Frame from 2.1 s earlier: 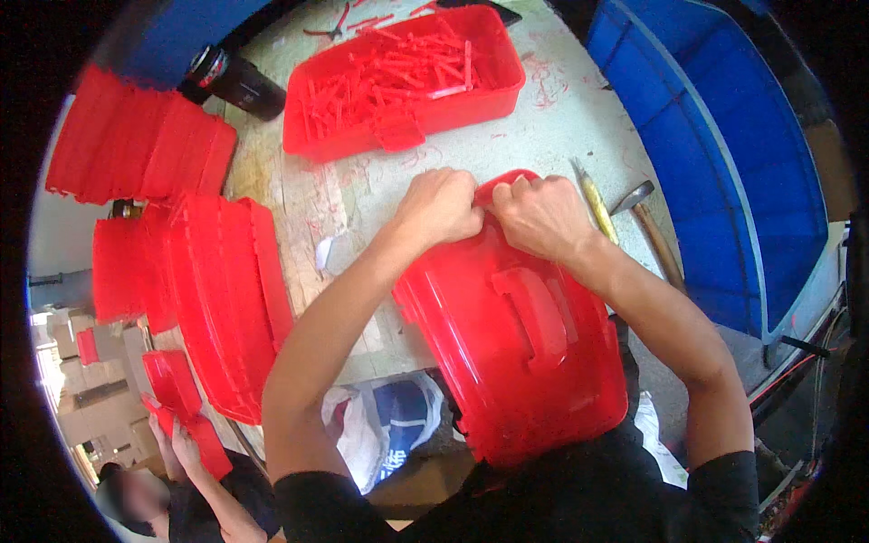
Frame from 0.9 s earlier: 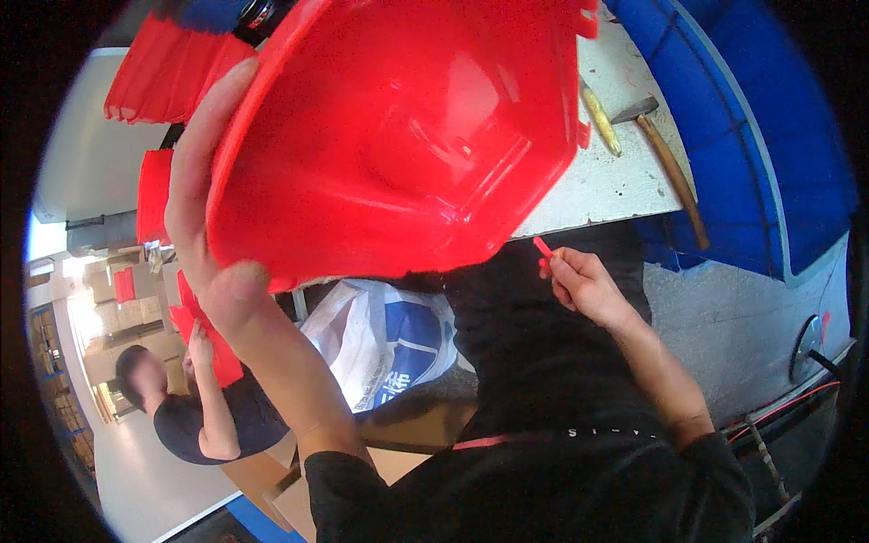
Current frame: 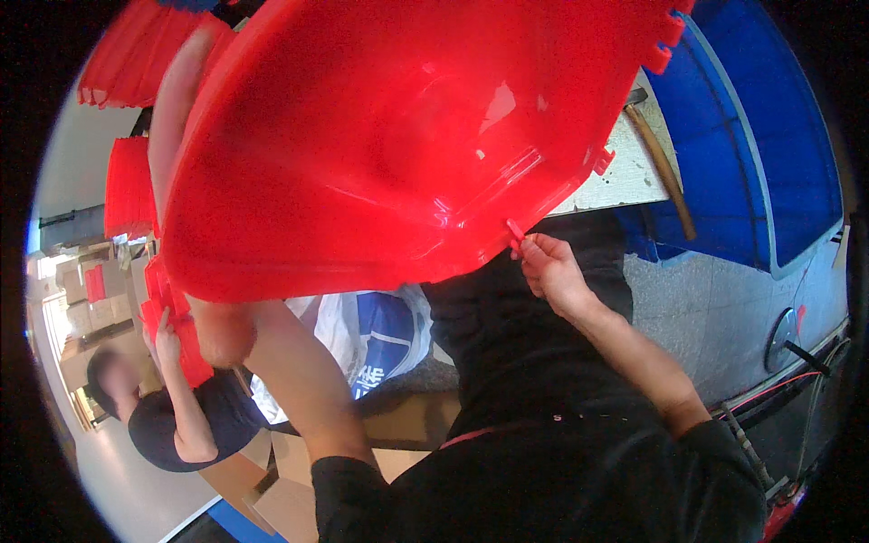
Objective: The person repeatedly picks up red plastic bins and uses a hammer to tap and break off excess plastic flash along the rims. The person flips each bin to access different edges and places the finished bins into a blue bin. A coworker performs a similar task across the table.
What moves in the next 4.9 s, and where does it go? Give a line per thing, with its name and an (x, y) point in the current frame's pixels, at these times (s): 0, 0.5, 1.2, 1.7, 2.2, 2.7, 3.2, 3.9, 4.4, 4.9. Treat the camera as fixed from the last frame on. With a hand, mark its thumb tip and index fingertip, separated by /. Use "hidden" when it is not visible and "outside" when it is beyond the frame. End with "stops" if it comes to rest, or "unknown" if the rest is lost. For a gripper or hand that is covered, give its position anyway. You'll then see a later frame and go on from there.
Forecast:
red plastic toolbox lid: (421, 136) (416, 134) (417, 125) (407, 129) (459, 126) (507, 103) (495, 102) (431, 166) (421, 156) (448, 158)
wooden-handled hammer: (663, 160) (663, 160) (663, 160) (662, 155) (704, 286) (547, 233) (662, 267) (651, 137) stops
yellow-handled trimming knife: hidden hidden hidden hidden hidden hidden hidden (577, 88) (620, 144) (585, 254)
small red plastic pin: (516, 231) hidden hidden hidden hidden hidden (515, 256) (451, 293) hidden hidden
left hand: (194, 222)/(187, 150) (499, 239)/(527, 242) (487, 233)/(499, 241) (486, 236)/(489, 242) (496, 234)/(497, 239) (500, 229)/(500, 234) (493, 231)/(503, 231) (470, 290)/(496, 294) (501, 170)/(488, 190) (502, 117)/(503, 103)
right hand: (522, 239)/(516, 256) (517, 247)/(508, 263) (585, 195)/(587, 158) (651, 129)/(665, 111) (662, 280)/(668, 246) (564, 261)/(564, 230) (647, 275)/(643, 248) (596, 111)/(601, 96) (627, 170)/(626, 154) (591, 268)/(590, 261)

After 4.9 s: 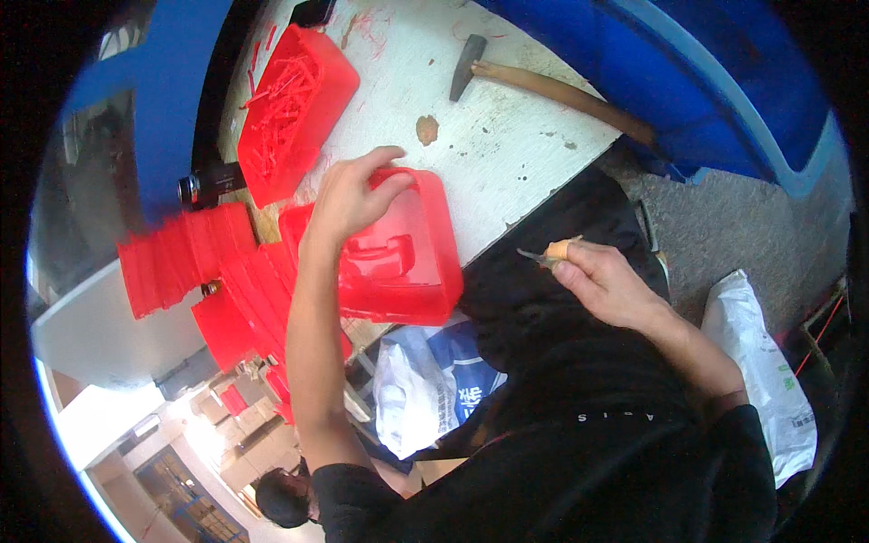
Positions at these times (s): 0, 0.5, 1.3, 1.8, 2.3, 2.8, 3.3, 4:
red plastic toolbox lid: (380, 251) (395, 282) (386, 289) (393, 288) (393, 288) (385, 283) (388, 285) (399, 289)
yellow-handled trimming knife: (547, 259) (518, 255) (444, 215) (489, 266) (452, 219) (431, 208) (465, 240) (440, 203)
left hand: (401, 183)/(397, 166) (379, 211)/(369, 200) (405, 204)/(386, 200) (401, 199)/(386, 193) (401, 198)/(386, 196) (396, 201)/(379, 202) (397, 199)/(383, 201) (391, 193)/(375, 180)
right hand: (555, 275)/(557, 262) (519, 260)/(519, 257) (441, 214)/(451, 231) (489, 272)/(498, 281) (448, 211)/(459, 231) (428, 205)/(439, 221) (464, 243)/(474, 254) (447, 202)/(447, 194)

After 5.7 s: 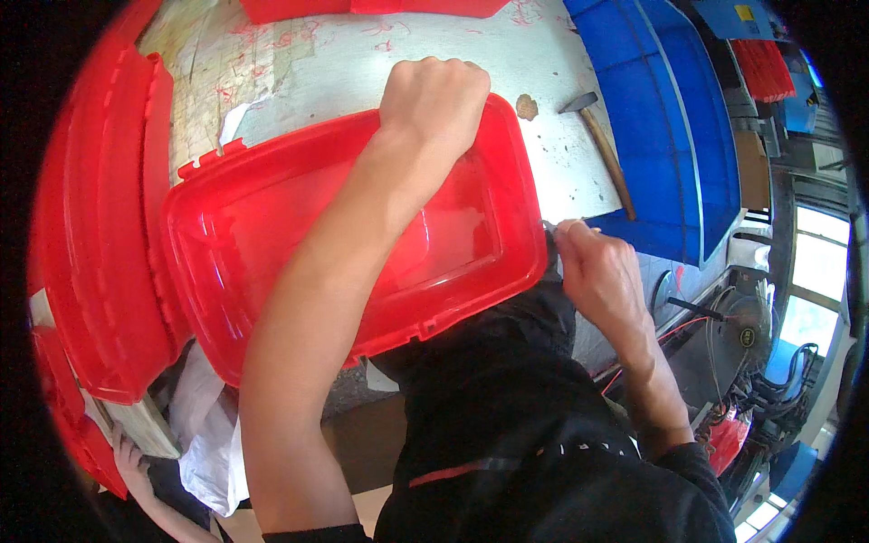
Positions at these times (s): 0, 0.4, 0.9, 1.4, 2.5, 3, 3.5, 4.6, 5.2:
red plastic toolbox lid: (367, 242) (354, 229) (322, 234) (346, 178) (390, 242) (395, 241) (398, 237) (422, 233) (406, 214)
yellow-handled trimming knife: (553, 232) (569, 261) (522, 221) (612, 106) (543, 163) (552, 163) (583, 297) (606, 227) (603, 205)
left hand: (447, 102)/(453, 95) (441, 108)/(438, 86) (235, 327)/(190, 309) (437, 341)/(433, 304) (494, 126)/(473, 112) (496, 122)/(476, 112) (496, 117)/(473, 105) (497, 112)/(475, 97) (463, 116)/(429, 95)
right hand: (563, 236)/(567, 240) (564, 275)/(567, 262) (524, 224)/(534, 202) (610, 103)/(611, 91) (572, 155)/(563, 179) (576, 155)/(572, 180) (606, 269)/(603, 274) (619, 231)/(623, 235) (609, 201)/(614, 209)

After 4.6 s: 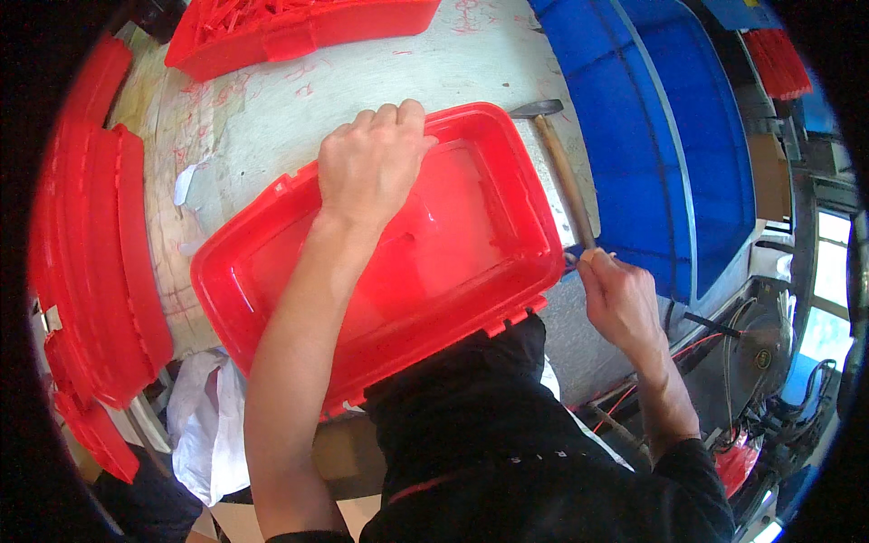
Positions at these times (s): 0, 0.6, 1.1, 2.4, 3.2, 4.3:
red plastic toolbox lid: (391, 261) (378, 241) (322, 184) (317, 160) (317, 160) (323, 195)
yellow-handled trimming knife: (573, 261) (566, 233) (521, 174) (533, 186) stops
left hand: (428, 141)/(398, 130) (391, 151)/(360, 130) (237, 165)/(251, 45) (248, 380)/(246, 382) (244, 461)/(237, 448) (223, 181)/(208, 145)
right hand: (582, 268)/(588, 272) (572, 231)/(580, 241) (540, 144)/(547, 112) (409, 346)/(387, 339) (321, 470)/(281, 452) (323, 177)/(322, 160)

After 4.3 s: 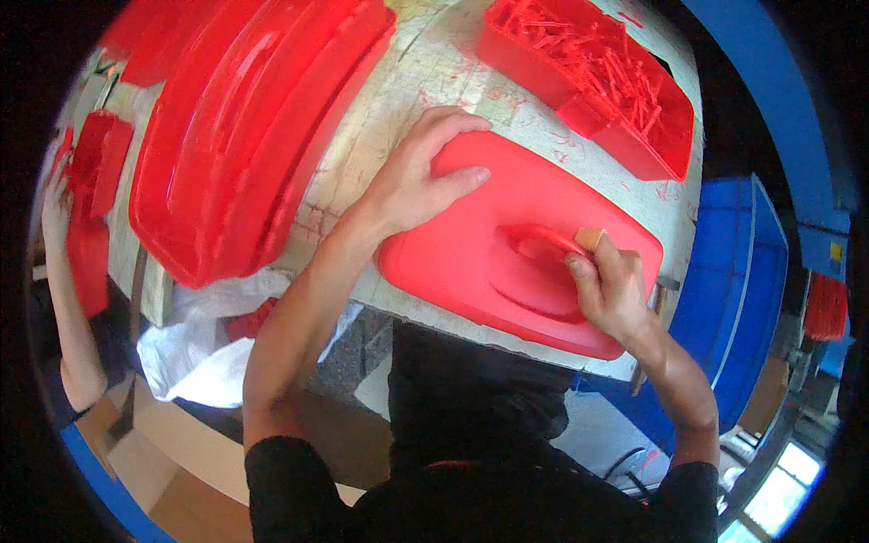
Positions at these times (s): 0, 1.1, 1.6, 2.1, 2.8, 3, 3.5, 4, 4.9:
red plastic toolbox lid: (516, 244) (509, 362) (498, 367) (555, 291) (523, 271) (520, 269) (537, 306) (536, 307) (539, 315)
red plastic carry handle: (550, 240) (638, 309) (575, 347) (566, 383) (626, 290) (601, 263) (601, 298) (581, 298) (592, 326)
left hand: (475, 175)/(481, 132) (470, 232)/(452, 191) (411, 351)/(414, 330) (571, 257)/(547, 205) (579, 185)/(584, 150) (551, 162)/(517, 127) (588, 200)/(539, 171) (585, 194)/(542, 167) (572, 242)/(574, 180)
right hand: (567, 256)/(572, 243) (638, 339)/(624, 332) (568, 366)/(577, 347) (585, 362)/(573, 359) (626, 289)/(607, 287) (606, 272)/(604, 259) (597, 293)/(587, 292) (580, 304)/(573, 302) (597, 285)/(597, 279)

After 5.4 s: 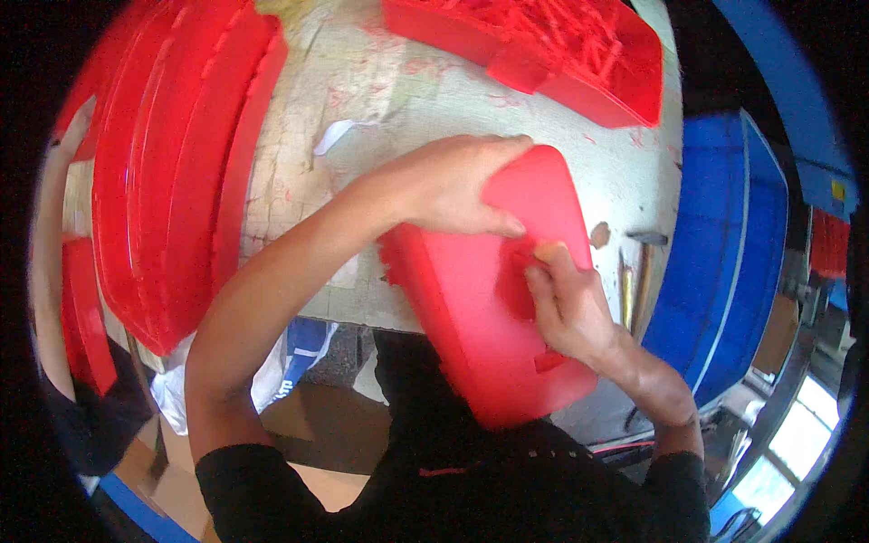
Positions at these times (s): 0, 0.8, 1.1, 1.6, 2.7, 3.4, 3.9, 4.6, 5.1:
red plastic toolbox lid: (496, 285) (514, 319) (434, 363) (438, 442) (460, 400) (457, 399) (469, 490) hidden hidden
yellow-handled trimming knife: (626, 289) (617, 278) (568, 364) (646, 380) (510, 409) (512, 378) (508, 400) (557, 274) (557, 274)
red plastic carry handle: (543, 299) (543, 309) (420, 347) hidden (499, 410) (501, 414) (532, 478) hidden hidden
left hand: (512, 219)/(521, 140) (586, 285)/(574, 247) (464, 309)/(423, 291) outside/(355, 495) (403, 428)/(423, 376) (408, 430)/(426, 374) outside/(350, 536) (128, 108)/(110, 120) (417, 336)/(421, 312)
right hand: (528, 269)/(535, 260) (620, 290)/(629, 279) (563, 368)/(557, 361) (648, 378)/(632, 374) (516, 409)/(524, 409) (518, 393)/(529, 395) (500, 404)/(519, 388) (726, 270)/(732, 259) (661, 276)/(660, 268)

